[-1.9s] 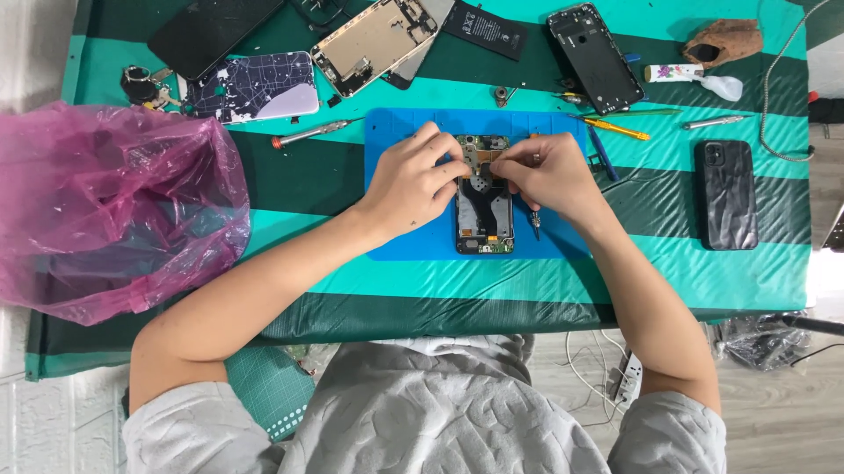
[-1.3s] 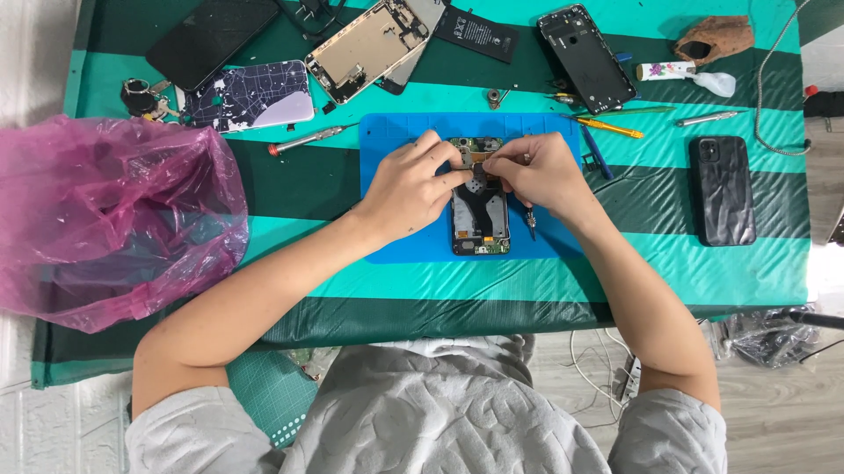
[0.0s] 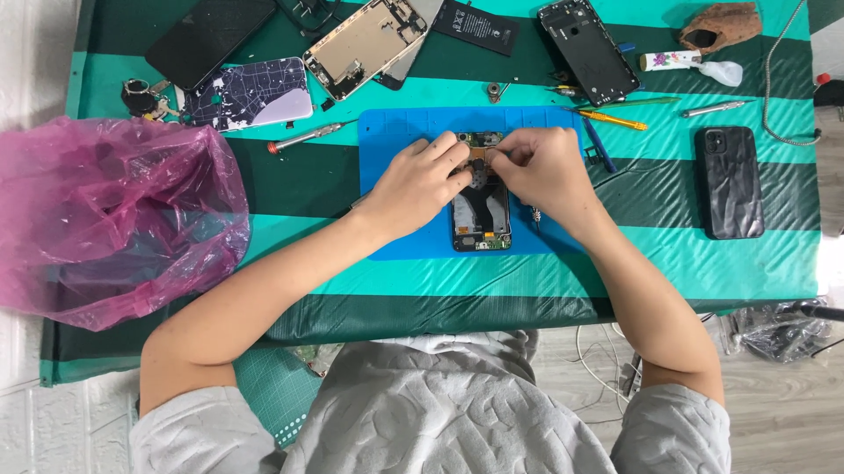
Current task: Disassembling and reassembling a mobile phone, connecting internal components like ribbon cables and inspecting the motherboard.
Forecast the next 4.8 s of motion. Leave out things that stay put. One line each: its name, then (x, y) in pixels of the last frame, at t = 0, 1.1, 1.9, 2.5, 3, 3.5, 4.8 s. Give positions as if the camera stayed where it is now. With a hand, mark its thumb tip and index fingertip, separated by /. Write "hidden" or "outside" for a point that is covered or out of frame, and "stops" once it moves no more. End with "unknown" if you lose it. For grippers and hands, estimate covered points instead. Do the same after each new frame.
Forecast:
small orange ribbon cable: hidden (530, 134) (491, 152) (493, 164) (482, 161) (479, 173) (474, 179)
left hand: (462, 163)/(461, 174) (453, 173)/(466, 169) (432, 159)/(454, 154) (445, 164)/(455, 155) (470, 173)/(472, 173) (456, 169)/(464, 186) (445, 159)/(456, 172)
right hand: (501, 154)/(495, 154) (541, 132)/(543, 129) (504, 153)/(495, 137) (494, 166)/(490, 159) (481, 173)/(496, 141) (483, 161)/(482, 167) (489, 170)/(488, 178)

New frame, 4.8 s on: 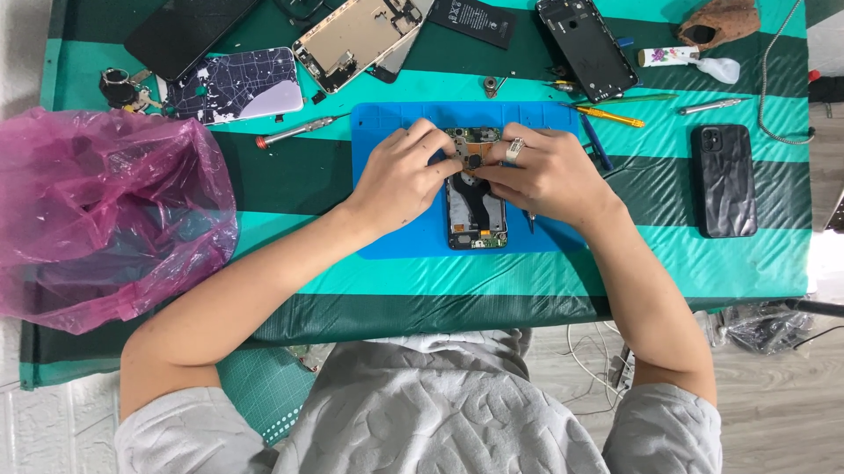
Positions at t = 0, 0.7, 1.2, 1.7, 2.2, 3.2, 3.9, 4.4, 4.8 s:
left hand: (441, 156)/(452, 169) (446, 157)/(451, 173) (450, 159)/(453, 174) (443, 156)/(455, 172) (403, 142)/(437, 118) (406, 152)/(428, 124) (415, 151)/(441, 133) (442, 158)/(463, 154) (463, 182)/(464, 176)
right hand: (486, 167)/(485, 176) (486, 168)/(485, 175) (496, 173)/(488, 173) (495, 172)/(494, 175) (503, 156)/(488, 157) (515, 139)/(498, 138) (512, 140)/(499, 140) (472, 163)/(471, 165) (471, 178)/(480, 182)

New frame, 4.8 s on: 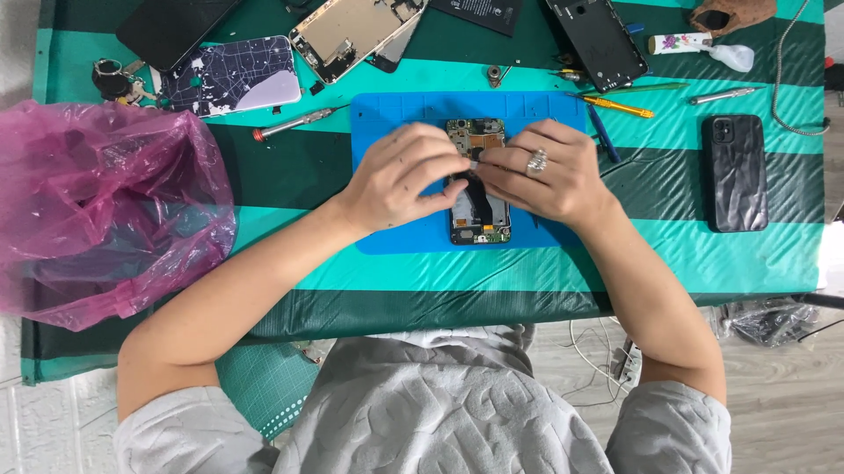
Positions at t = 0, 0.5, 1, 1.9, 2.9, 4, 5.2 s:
left hand: (466, 176)/(466, 171) (467, 176)/(468, 177) (464, 160)/(464, 169) (457, 149)/(458, 158) (456, 144)/(456, 161) (454, 147)/(456, 161) (446, 161)/(465, 152)
right hand: (474, 172)/(483, 176) (481, 183)/(483, 181) (481, 174)/(483, 175) (504, 138)/(501, 147) (502, 140)/(500, 149) (506, 137)/(503, 148) (606, 79)/(592, 82)

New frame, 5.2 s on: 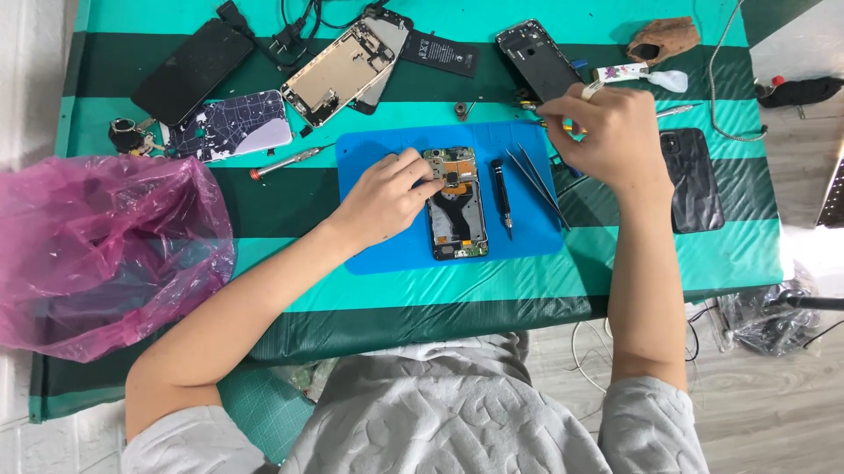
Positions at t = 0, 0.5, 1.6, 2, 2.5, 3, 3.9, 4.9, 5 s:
black precision screwdriver: (502, 196) (502, 196) (481, 154) (492, 130) (456, 133) (450, 137) (463, 135) stops
left hand: (425, 187)/(441, 178) (420, 180)/(440, 168) (408, 179)/(433, 173) (416, 183)/(437, 169) (361, 137)/(364, 119) (369, 142)/(375, 132) (426, 165)/(418, 157) stops
right hand: (554, 108)/(543, 111) (505, 175)/(495, 140) (491, 165)/(479, 128) (496, 138)/(507, 92) (459, 136)/(488, 125) (448, 140)/(473, 127) (481, 126)/(507, 109) stops

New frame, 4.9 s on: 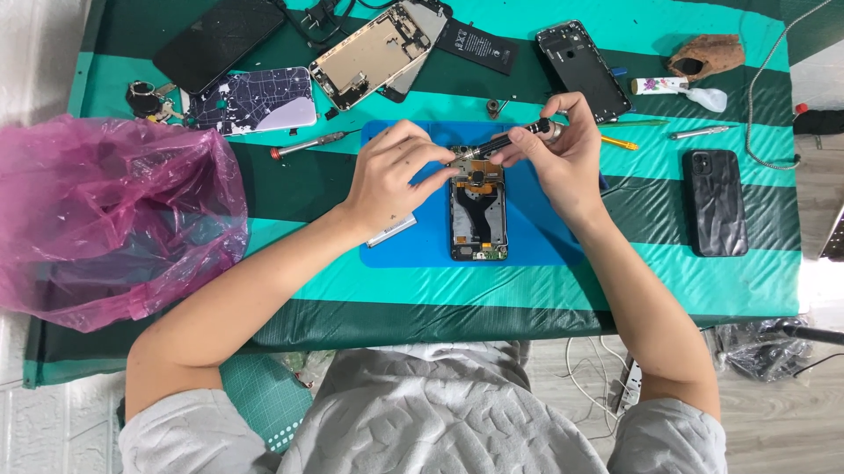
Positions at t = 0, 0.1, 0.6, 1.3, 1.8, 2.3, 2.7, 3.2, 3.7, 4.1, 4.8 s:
left hand: (456, 162)/(452, 159) (455, 162)/(451, 159) (449, 157)/(450, 158) (447, 157)/(451, 157) (445, 156)/(452, 152) (447, 155)/(450, 157) (449, 157)/(452, 151) (448, 158)/(451, 144) stops
right hand: (513, 131)/(541, 113) (514, 130)/(542, 113) (518, 129)/(545, 112) (514, 132)/(543, 113) (513, 136)/(546, 121) (506, 146)/(542, 132) (526, 134)/(559, 122) (523, 135)/(559, 122) (520, 131)/(549, 121) stops

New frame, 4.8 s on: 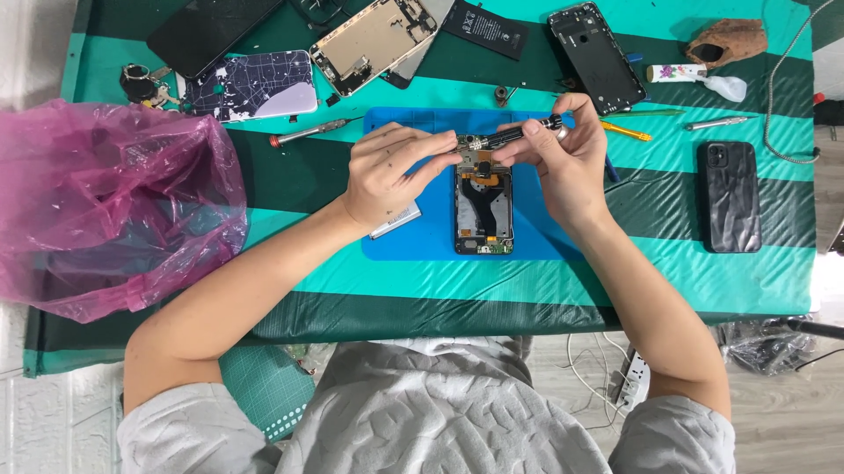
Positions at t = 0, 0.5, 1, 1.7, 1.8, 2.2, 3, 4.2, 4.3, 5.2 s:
black precision screwdriver: (514, 134) (531, 131) (500, 147) (499, 151) (499, 150) (499, 151) (495, 151) (480, 147) (481, 147) (468, 153)
left hand: (453, 148)/(457, 133) (438, 150)/(456, 145) (432, 151)/(456, 161) (435, 152)/(457, 165) (436, 151)/(458, 164) (437, 152)/(459, 164) (435, 156)/(453, 164) (450, 171)/(448, 171) stops
right hand: (534, 125)/(556, 110) (535, 125)/(581, 105) (492, 147)/(513, 130) (489, 151)/(506, 134) (489, 151)/(506, 135) (489, 150)/(505, 134) (484, 153)/(499, 137) (471, 160)/(489, 114) (471, 161)/(490, 115) (456, 166)/(462, 123)

